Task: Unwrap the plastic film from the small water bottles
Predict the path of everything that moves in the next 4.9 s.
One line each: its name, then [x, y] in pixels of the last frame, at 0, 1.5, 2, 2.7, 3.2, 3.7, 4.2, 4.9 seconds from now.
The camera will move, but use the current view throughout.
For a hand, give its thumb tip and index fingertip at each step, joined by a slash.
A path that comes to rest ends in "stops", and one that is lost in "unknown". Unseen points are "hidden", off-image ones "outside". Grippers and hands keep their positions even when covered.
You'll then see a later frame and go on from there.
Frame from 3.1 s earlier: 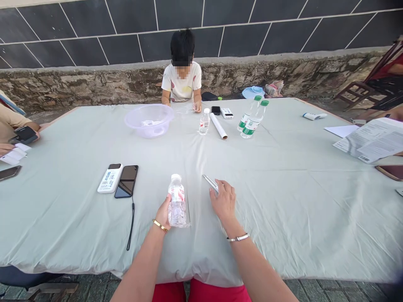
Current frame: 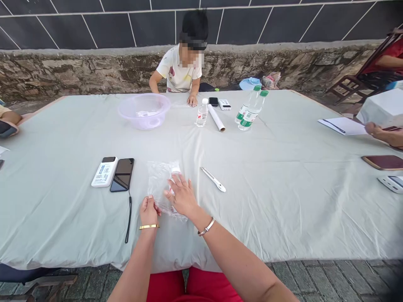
small water bottle with red label: [178, 191] [209, 194] [201, 159] [197, 154] stops
clear plastic film: [162, 185] [162, 194] [164, 182] [152, 183] [151, 230] [172, 216] [173, 203] [172, 201]
left hand: [151, 195]/[152, 204] [123, 195]/[123, 199] [137, 196]/[138, 202] [160, 203]/[159, 210] [135, 215]/[140, 222] [132, 197]/[130, 181] [157, 201]/[154, 209] [167, 187]/[170, 203]
right hand: [164, 192]/[167, 180] [210, 191]/[205, 193] [194, 165]/[202, 153] [197, 166]/[204, 155] [166, 252]/[146, 231] [188, 215]/[188, 214] [195, 200]/[195, 200] [178, 197]/[176, 195]

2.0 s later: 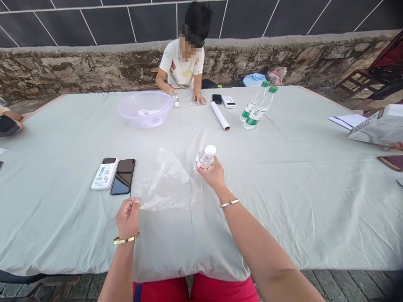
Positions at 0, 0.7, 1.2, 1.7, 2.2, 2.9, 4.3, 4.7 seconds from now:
small water bottle with red label: [206, 160] [201, 155] [202, 156] [202, 156] [202, 156] [202, 156] [206, 113] [206, 112]
clear plastic film: [166, 183] [154, 184] [153, 236] [175, 219] [176, 205] [175, 204] [177, 208] [171, 200]
left hand: [138, 200]/[140, 206] [163, 208]/[162, 215] [136, 228]/[141, 235] [133, 204]/[130, 184] [160, 207]/[157, 215] [170, 191]/[173, 209] [173, 182]/[174, 188] [162, 173]/[165, 174]
right hand: [198, 166]/[207, 154] [201, 167]/[208, 155] [170, 264]/[148, 239] [193, 221]/[193, 220] [200, 205]/[199, 205] [182, 202]/[180, 200] [197, 122]/[201, 119] [193, 133]/[198, 126]

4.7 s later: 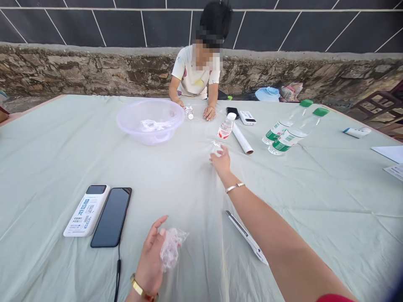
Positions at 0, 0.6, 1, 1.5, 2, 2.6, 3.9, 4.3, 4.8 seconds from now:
clear plastic film: [171, 247] [150, 125] [146, 122] stops
left hand: [163, 224]/[167, 217] [144, 112]/[150, 119] [170, 160]/[170, 161] [174, 255]/[175, 251] [179, 269]/[184, 264] [180, 268]/[183, 265] [185, 255]/[182, 255] stops
right hand: [207, 157]/[213, 148] [189, 239]/[182, 223] [187, 238]/[179, 226] [188, 233]/[179, 232] [195, 241]/[190, 229] [195, 242]/[191, 231] [194, 239]/[191, 224] stops

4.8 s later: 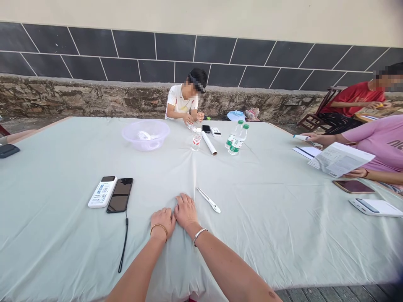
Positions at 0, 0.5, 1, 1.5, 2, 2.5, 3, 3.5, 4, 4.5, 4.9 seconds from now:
small water bottle with red label: [185, 125] [185, 125] [185, 125] [185, 125] [185, 125] [185, 125] [185, 125] [185, 125] [171, 130] [165, 146] [163, 196]
clear plastic film: hidden hidden [177, 134] [177, 134] [177, 134] [177, 134] [177, 134] [177, 134] [177, 131] [178, 157] [174, 204]
right hand: [178, 205]/[176, 198] [178, 205]/[176, 198] [178, 205]/[176, 198] [178, 205]/[176, 198] [178, 205]/[176, 198] [178, 205]/[176, 198] [179, 204]/[175, 198] [177, 160]/[179, 158] [174, 140]/[185, 137] [174, 171]/[181, 169] [174, 228]/[176, 219]

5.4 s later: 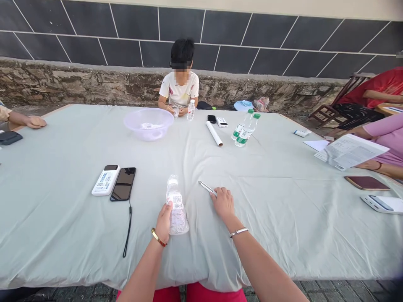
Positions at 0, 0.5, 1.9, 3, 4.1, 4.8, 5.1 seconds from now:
small water bottle with red label: [176, 206] [167, 206] [180, 210] [177, 213] [197, 205] [216, 181] [212, 179]
clear plastic film: [176, 207] [170, 208] [180, 207] [174, 207] [168, 216] [157, 186] [145, 190]
white utility knife: [208, 189] [191, 196] [212, 198] stops
left hand: [171, 201]/[178, 201] [161, 199]/[171, 201] [175, 201]/[171, 207] [167, 206]/[167, 215] [137, 204]/[135, 213] [134, 210]/[133, 216] [149, 215]/[148, 221]
right hand: [212, 193]/[213, 192] [196, 200]/[193, 199] [178, 211]/[182, 203] [184, 209]/[184, 200] [195, 213]/[198, 198] [209, 185]/[209, 179] unknown

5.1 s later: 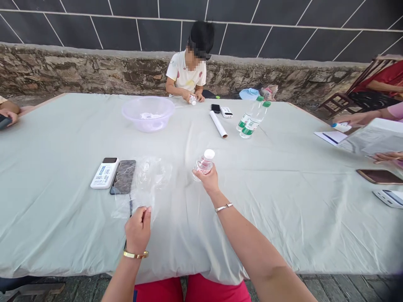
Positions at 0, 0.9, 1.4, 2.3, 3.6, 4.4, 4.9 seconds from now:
small water bottle with red label: [192, 99] [192, 99] [192, 99] [192, 99] [204, 145] [207, 119] [209, 116]
small water bottle with red label: [217, 172] [203, 165] [203, 165] [203, 165] [204, 145] [207, 119] [209, 116]
clear plastic film: [144, 185] [185, 241] [172, 225] [179, 217] [168, 197] [168, 179] [150, 105]
left hand: [149, 209]/[149, 215] [181, 222]/[174, 235] [148, 200]/[141, 186] [175, 194]/[174, 194] [165, 190]/[164, 191] [165, 171]/[162, 173] [150, 98]/[146, 97]

